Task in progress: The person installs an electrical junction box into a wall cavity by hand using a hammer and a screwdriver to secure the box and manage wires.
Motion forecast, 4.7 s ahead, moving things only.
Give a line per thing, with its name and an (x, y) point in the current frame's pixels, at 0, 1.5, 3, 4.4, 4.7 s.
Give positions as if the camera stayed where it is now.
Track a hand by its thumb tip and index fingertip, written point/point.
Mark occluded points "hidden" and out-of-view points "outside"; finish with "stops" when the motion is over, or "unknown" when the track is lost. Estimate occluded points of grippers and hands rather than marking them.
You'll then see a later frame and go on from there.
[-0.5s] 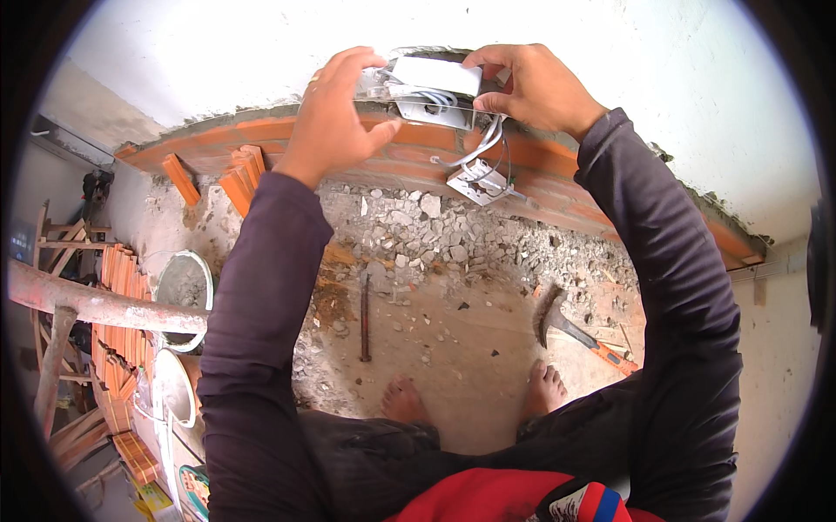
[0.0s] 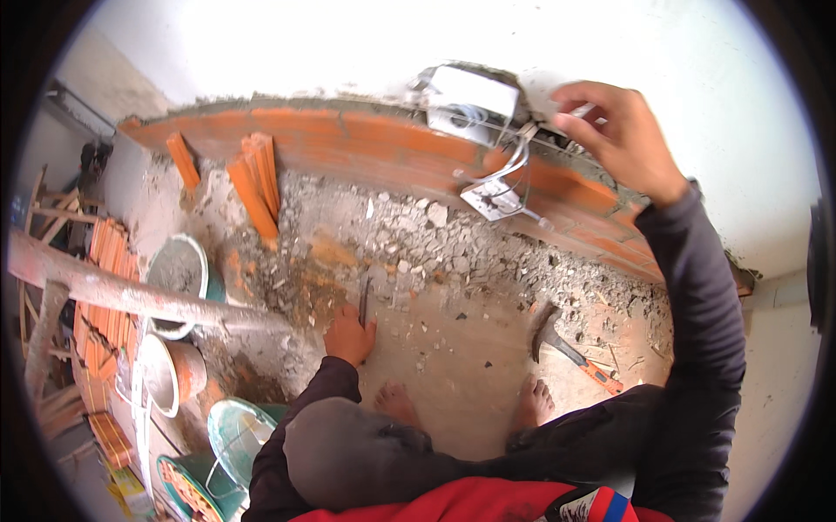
claw hammer with orange handle: (570, 352) (616, 292) (528, 266) (495, 252) (514, 280)
steel chisel: (363, 308) (455, 119) (443, 112) (415, 111) (436, 117)
left hand: (371, 320)/(354, 313) (453, 109)/(465, 140) (460, 92)/(469, 119) (443, 84)/(452, 109) (459, 99)/(465, 124)
right hand: (555, 122)/(553, 102) (603, 314)/(618, 291) (499, 306)/(556, 271) (463, 297)/(525, 261) (485, 323)/(549, 281)

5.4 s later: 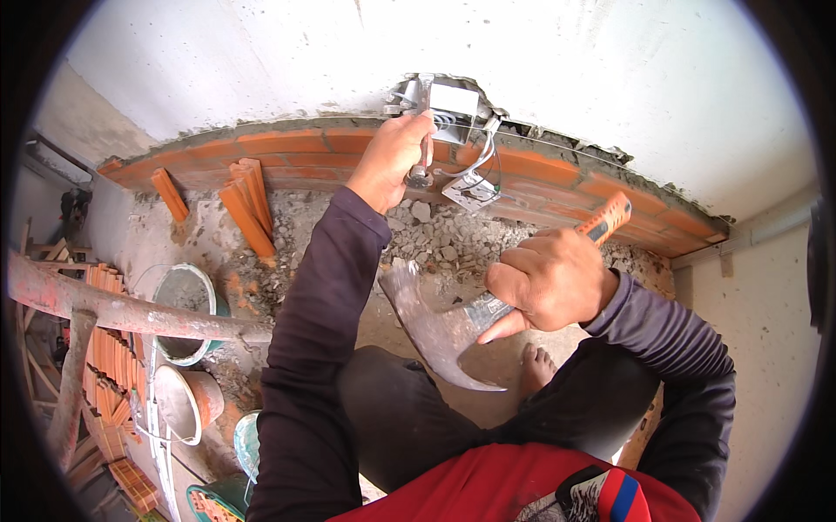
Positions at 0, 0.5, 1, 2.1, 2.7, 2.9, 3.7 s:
claw hammer with orange handle: (491, 308) (495, 236) (502, 276) (514, 271) (511, 298) (517, 250) (526, 301)
steel chisel: (423, 130) (423, 126) (433, 131) (447, 131) (447, 133) (451, 132) (463, 135)
left hand: (430, 112)/(437, 132) (432, 104)/(439, 123) (441, 111)/(449, 134) (457, 118)/(461, 139) (458, 121)/(462, 141) (460, 122)/(462, 141) (473, 123)/(475, 143)
right hand: (483, 330)/(516, 276) (479, 265)/(529, 235) (493, 311)/(534, 265) (502, 305)/(544, 259) (504, 322)/(539, 272) (504, 288)/(547, 251) (516, 317)/(554, 269)

